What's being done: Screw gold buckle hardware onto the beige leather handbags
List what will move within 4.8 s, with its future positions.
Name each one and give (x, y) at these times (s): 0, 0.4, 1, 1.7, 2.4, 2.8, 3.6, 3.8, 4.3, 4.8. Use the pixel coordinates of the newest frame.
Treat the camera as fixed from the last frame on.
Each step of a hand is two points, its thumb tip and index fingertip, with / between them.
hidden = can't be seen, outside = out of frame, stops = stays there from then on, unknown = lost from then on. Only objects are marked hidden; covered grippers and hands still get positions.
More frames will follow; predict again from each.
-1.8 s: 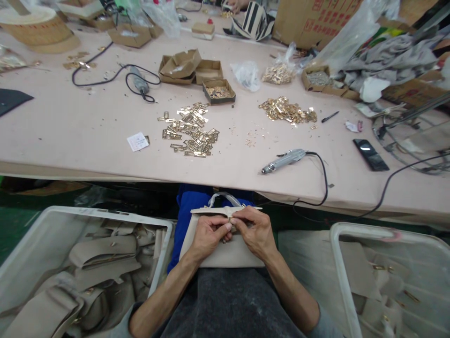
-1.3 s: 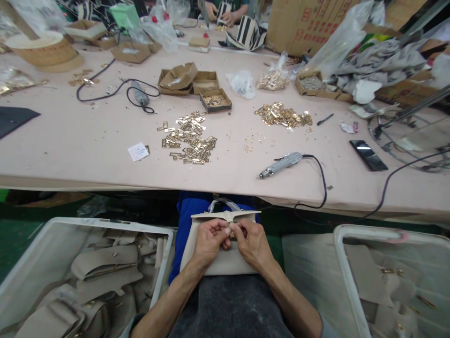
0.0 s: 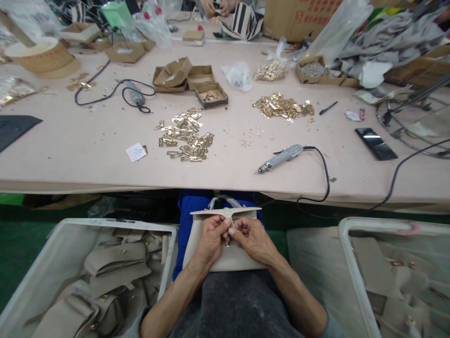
gold buckle frame: (231, 225) (231, 225) (229, 225) (234, 211) (235, 210) (236, 210) (234, 212) stops
left hand: (233, 219)/(230, 224) (233, 219)/(228, 223) (230, 217)/(227, 224) (235, 214)/(235, 208) (233, 218)/(232, 210) (234, 214)/(234, 209) (233, 212)/(233, 209) (232, 212)/(233, 210) (233, 212)/(231, 207) (232, 213)/(233, 210)
right hand: (229, 230)/(233, 234) (230, 234)/(231, 228) (236, 231)/(226, 227) (238, 207)/(235, 212) (241, 205)/(237, 210) (241, 210)/(233, 212) (240, 212)/(232, 213) (239, 214)/(230, 213) (237, 212)/(231, 213) (240, 216)/(232, 216)

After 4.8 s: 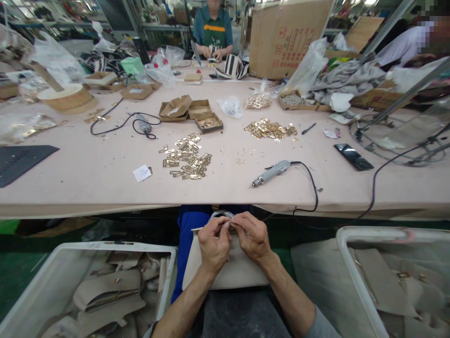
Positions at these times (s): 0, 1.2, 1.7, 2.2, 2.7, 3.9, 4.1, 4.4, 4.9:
beige leather handbag: (227, 259) (228, 264) (227, 262) (224, 262) (226, 257) (227, 272) stops
gold buckle frame: (231, 223) (234, 229) (232, 227) (226, 229) (225, 224) (227, 234) stops
left hand: (230, 223)/(231, 220) (236, 229)/(238, 225) (236, 229)/(236, 225) (229, 232)/(228, 228) (230, 227)/(226, 225) (232, 236)/(228, 230) stops
right hand: (237, 225)/(230, 225) (239, 222)/(240, 222) (237, 221)/(238, 221) (229, 223)/(230, 225) (228, 219)/(229, 220) (230, 229)/(231, 228) stops

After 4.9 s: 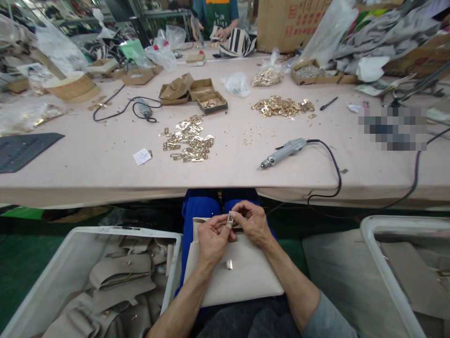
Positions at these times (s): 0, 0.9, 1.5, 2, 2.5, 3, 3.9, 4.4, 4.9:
right hand: (232, 214)/(234, 214) (239, 216)/(234, 214) (239, 215)/(235, 213) (236, 221)/(231, 217) (236, 221)/(232, 209) (236, 222)/(231, 213) (236, 223)/(230, 212) (236, 216)/(231, 212) (238, 213)/(237, 219)

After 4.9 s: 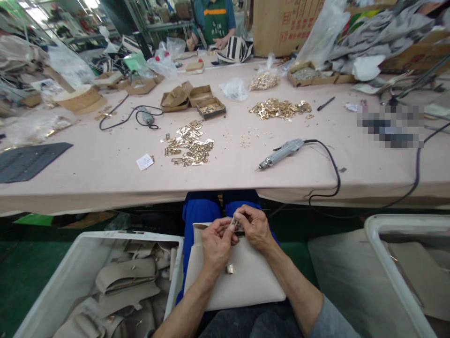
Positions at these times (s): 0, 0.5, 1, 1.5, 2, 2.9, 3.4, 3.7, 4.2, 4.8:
beige leather handbag: (231, 265) (228, 268) (207, 254) (206, 247) (211, 255) (222, 267) stops
gold buckle frame: (234, 222) (231, 222) (212, 221) (209, 220) (212, 220) (220, 220) stops
gold slotted backing plate: hidden hidden hidden (193, 156) (202, 150) (220, 219) stops
left hand: (236, 224)/(234, 222) (232, 223)/(231, 222) (213, 222)/(217, 223) (208, 220)/(214, 223) (212, 220)/(215, 220) (221, 221)/(223, 213) (220, 221)/(222, 212) (219, 222)/(221, 213) stops
right hand: (236, 214)/(235, 220) (231, 212)/(231, 219) (209, 202)/(210, 209) (193, 154)/(200, 150) (202, 149)/(203, 151) (223, 211)/(223, 212) (221, 212)/(220, 212) stops

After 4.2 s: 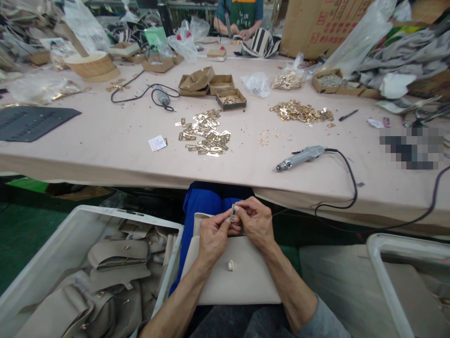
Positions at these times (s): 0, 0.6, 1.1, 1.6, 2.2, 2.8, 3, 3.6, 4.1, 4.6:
beige leather handbag: (231, 261) (232, 262) (233, 262) (233, 262) (233, 262) (235, 262) (236, 263) (234, 261) (232, 264) (232, 246)
left hand: (234, 218)/(235, 208) (235, 219)/(236, 209) (236, 217)/(235, 209) (236, 218)/(236, 211) (236, 219)/(237, 211) (241, 224)/(242, 212) (241, 223)/(242, 212) (238, 218)/(239, 212) (237, 218)/(236, 214) (235, 219)/(236, 218)
right hand: (237, 207)/(235, 208) (236, 207)/(235, 209) (238, 210)/(231, 206) (238, 213)/(231, 208) (238, 212)/(232, 210) (241, 212)/(235, 209) (242, 211)/(235, 209) (242, 214)/(234, 210) (239, 215)/(228, 210) (288, 166)/(300, 159)

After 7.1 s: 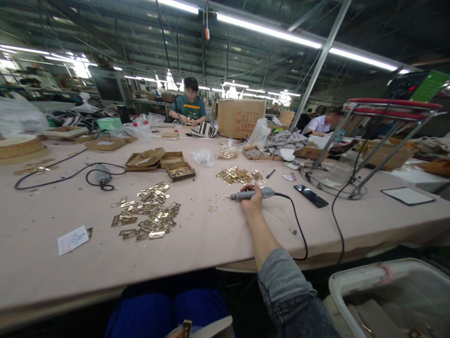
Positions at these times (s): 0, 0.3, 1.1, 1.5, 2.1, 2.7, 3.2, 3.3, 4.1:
gold buckle frame: hidden hidden hidden hidden outside (194, 334) stops
gold slotted backing plate: hidden hidden hidden hidden outside (194, 334) stops
gray corded electric screwdriver: (252, 194) (252, 194) (254, 196) (255, 196) (263, 209) (249, 275) (243, 288) (243, 290) (240, 291)
right hand: (258, 182)/(252, 187) (259, 182)/(253, 187) (261, 184)/(255, 188) (262, 184)/(256, 188) (270, 194)/(265, 199) (256, 252)/(253, 260) (249, 265)/(246, 272) (247, 266)/(246, 272) (244, 268)/(243, 273)

